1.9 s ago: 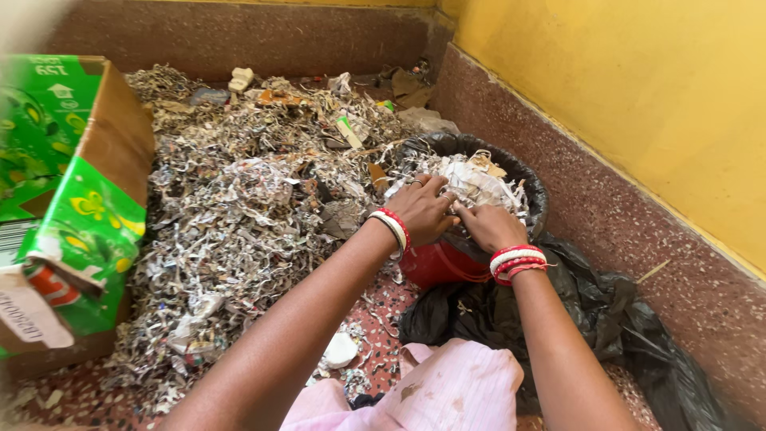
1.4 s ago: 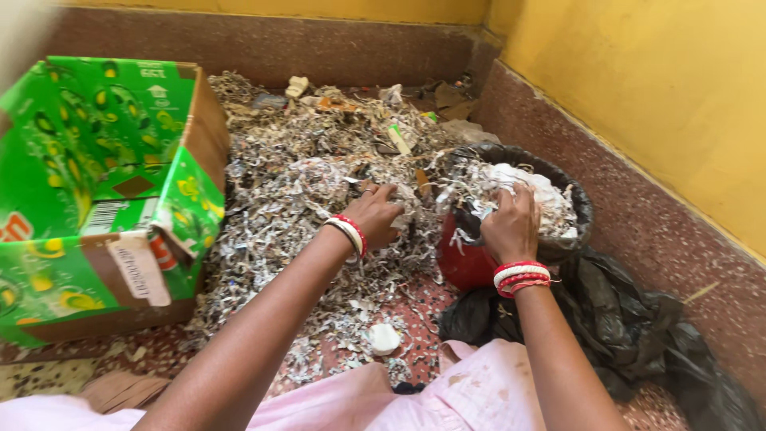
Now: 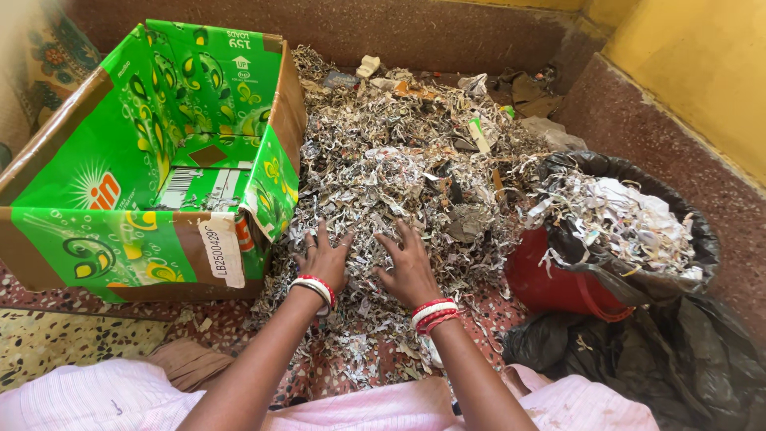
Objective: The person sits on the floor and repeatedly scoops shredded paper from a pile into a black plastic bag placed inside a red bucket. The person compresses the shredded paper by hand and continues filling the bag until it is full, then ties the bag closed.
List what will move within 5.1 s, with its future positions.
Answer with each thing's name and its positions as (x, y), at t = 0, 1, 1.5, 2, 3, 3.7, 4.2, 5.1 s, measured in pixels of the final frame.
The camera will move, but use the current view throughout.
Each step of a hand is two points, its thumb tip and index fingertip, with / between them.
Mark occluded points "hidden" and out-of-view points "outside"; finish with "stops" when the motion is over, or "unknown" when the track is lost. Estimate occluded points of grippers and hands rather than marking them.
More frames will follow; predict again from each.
clump of shredded paper: (365, 239) (374, 241) (399, 235) (464, 221) (695, 186) (620, 218) (612, 224) (569, 224)
left hand: (342, 277)/(350, 233) (339, 272)/(341, 259) (347, 233)/(358, 218) (394, 188)/(408, 170) (603, 167)/(634, 143) (610, 251)/(619, 209) (584, 254)/(574, 184) (528, 262)/(505, 196)
right hand: (373, 271)/(375, 233) (403, 267)/(402, 258) (443, 234)/(444, 226) (541, 192)/(547, 180) outside (680, 242)/(672, 216) (611, 232)/(605, 233) (581, 271)/(590, 251)

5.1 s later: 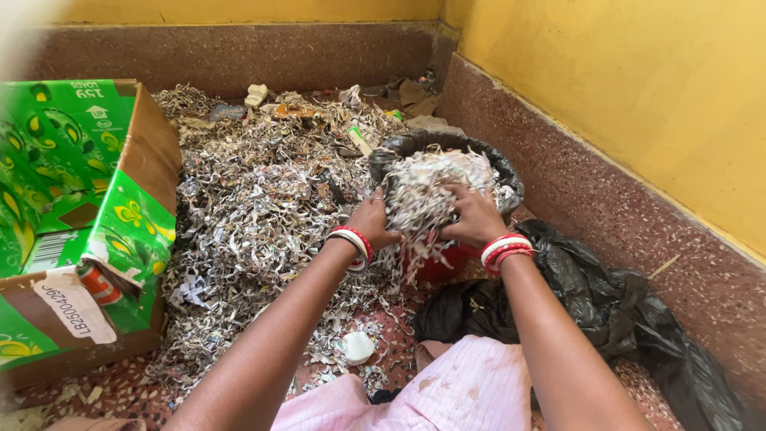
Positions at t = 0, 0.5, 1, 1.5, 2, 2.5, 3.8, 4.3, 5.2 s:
clump of shredded paper: (425, 198) (429, 197) (430, 184) (445, 171) (434, 173) (429, 179) (431, 164) (440, 171) (440, 174)
left hand: (404, 239)/(374, 185) (425, 245)/(376, 199) (387, 197)/(389, 180) (424, 147)/(425, 159) (398, 217)/(414, 185) (416, 246)/(410, 187) (408, 238)/(413, 176) (397, 218)/(405, 172) (379, 164)/(383, 170)
right hand: (444, 235)/(451, 217) (443, 236)/(442, 189) (449, 240)/(446, 209) (420, 214)/(421, 199) (447, 183)/(456, 192) (426, 203)/(445, 209) (466, 152)/(464, 143) (423, 190)/(446, 209) (423, 190)/(439, 212)

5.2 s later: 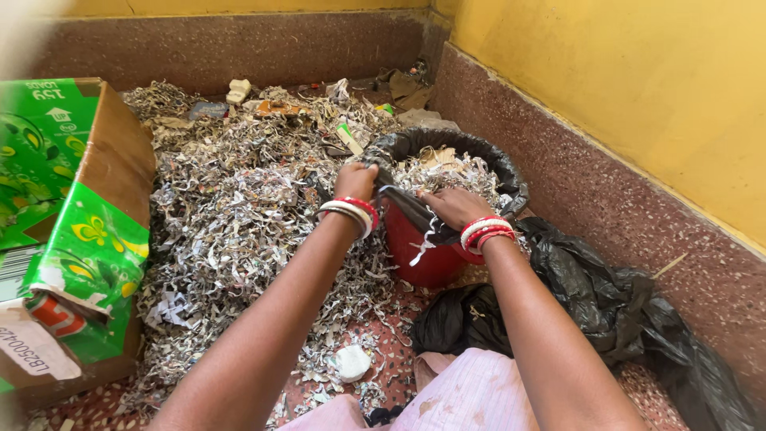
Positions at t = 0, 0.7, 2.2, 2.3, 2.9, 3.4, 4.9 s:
black plastic bin liner: (445, 186) (441, 198) (442, 199) (443, 199) (451, 192) (457, 189) (460, 174)
left hand: (374, 167)/(379, 174) (377, 167)/(394, 151) (404, 217)/(403, 209) (406, 216)/(407, 218) (394, 174)/(395, 171) (424, 175)/(424, 166) (399, 139)/(395, 149)
right hand: (422, 195)/(439, 216) (449, 191)/(445, 176) (477, 128)/(479, 127) (470, 147)/(469, 139) (490, 201)/(494, 199) (432, 219)/(450, 189) (535, 157)/(513, 159)

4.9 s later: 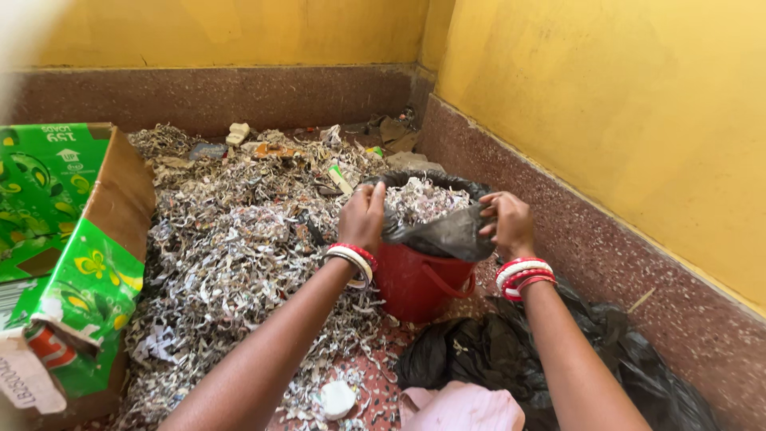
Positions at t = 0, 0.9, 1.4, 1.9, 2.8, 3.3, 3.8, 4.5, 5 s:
black plastic bin liner: (433, 218) (432, 222) (448, 217) (448, 205) (431, 227) (434, 209) (430, 211) (437, 202) (426, 206)
left hand: (379, 185)/(377, 194) (377, 201)/(365, 215) (393, 160)/(367, 154) (389, 143)/(365, 133) (361, 167)/(358, 170) (382, 163)/(357, 146) (403, 196)/(360, 145) (367, 157)/(368, 155) (373, 183)/(355, 177)
right hand: (504, 202)/(484, 203) (478, 199)/(480, 211) (497, 175)/(501, 163) (517, 159)/(525, 141) (488, 176)/(490, 180) (492, 170)/(500, 170) (474, 199)/(478, 188) (514, 186)/(509, 171) (499, 202)/(495, 190)

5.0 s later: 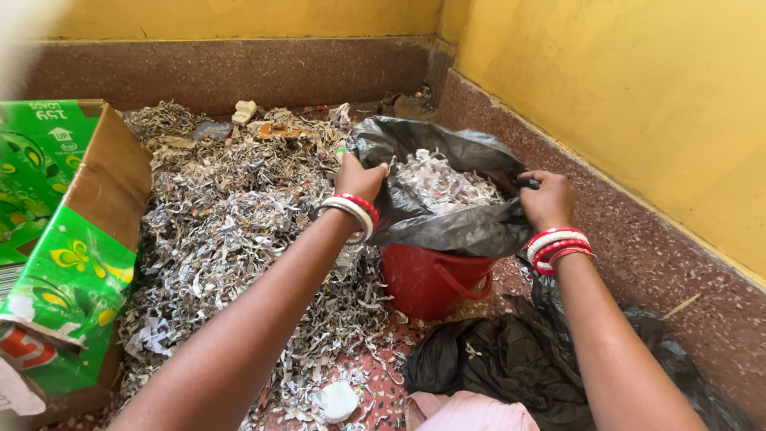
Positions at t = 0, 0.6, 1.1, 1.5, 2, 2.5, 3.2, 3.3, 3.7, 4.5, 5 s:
black plastic bin liner: (443, 192) (442, 193) (464, 186) (459, 196) (453, 200) (452, 199) (448, 200) (450, 204) (449, 199) (438, 207) (438, 207)
left hand: (383, 165)/(362, 158) (389, 197)/(396, 169) (386, 158)/(383, 132) (417, 192)/(397, 156) (389, 229)/(390, 179) (379, 183)/(391, 165) (412, 165)/(391, 157) (411, 164)/(395, 154) (428, 220)/(421, 159) (306, 265)/(298, 219) (237, 293)/(227, 245)
right hand: (528, 188)/(523, 174) (504, 217)/(505, 198) (537, 181)/(543, 168) (530, 201)/(526, 179) (524, 223)/(502, 211) (520, 192)/(502, 189) (472, 160)/(485, 140) (472, 161)/(484, 149) (466, 194)/(477, 166) (380, 221)/(359, 193) (310, 255)/(294, 232)

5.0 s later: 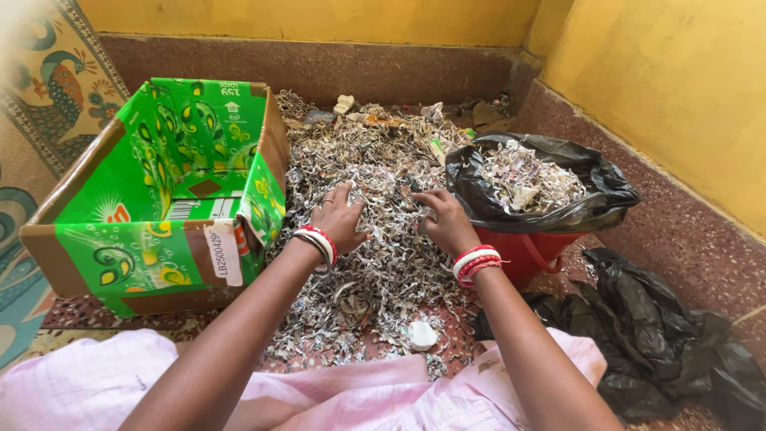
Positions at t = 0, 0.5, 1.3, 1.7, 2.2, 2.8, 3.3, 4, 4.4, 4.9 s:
clump of shredded paper: (383, 215) (383, 215) (383, 215) (367, 216) (376, 199) (362, 221) (366, 219) (392, 196) (422, 177) (455, 181)
left hand: (367, 237)/(362, 200) (367, 240)/(361, 211) (348, 263)/(361, 232) (338, 254)/(346, 249) (330, 211)/(338, 197) (351, 254)/(344, 228) (333, 253)/(339, 240) (339, 187)/(344, 178) (361, 168)/(366, 158) (397, 154)/(398, 146)
right hand: (427, 216)/(416, 195) (403, 236)/(396, 218) (385, 274)/(380, 236) (392, 251)/(390, 245) (425, 200)/(420, 191) (379, 270)/(378, 232) (401, 240)/(393, 231) (436, 179)/(429, 171) (465, 148)/(457, 136) (495, 150)/(486, 142)

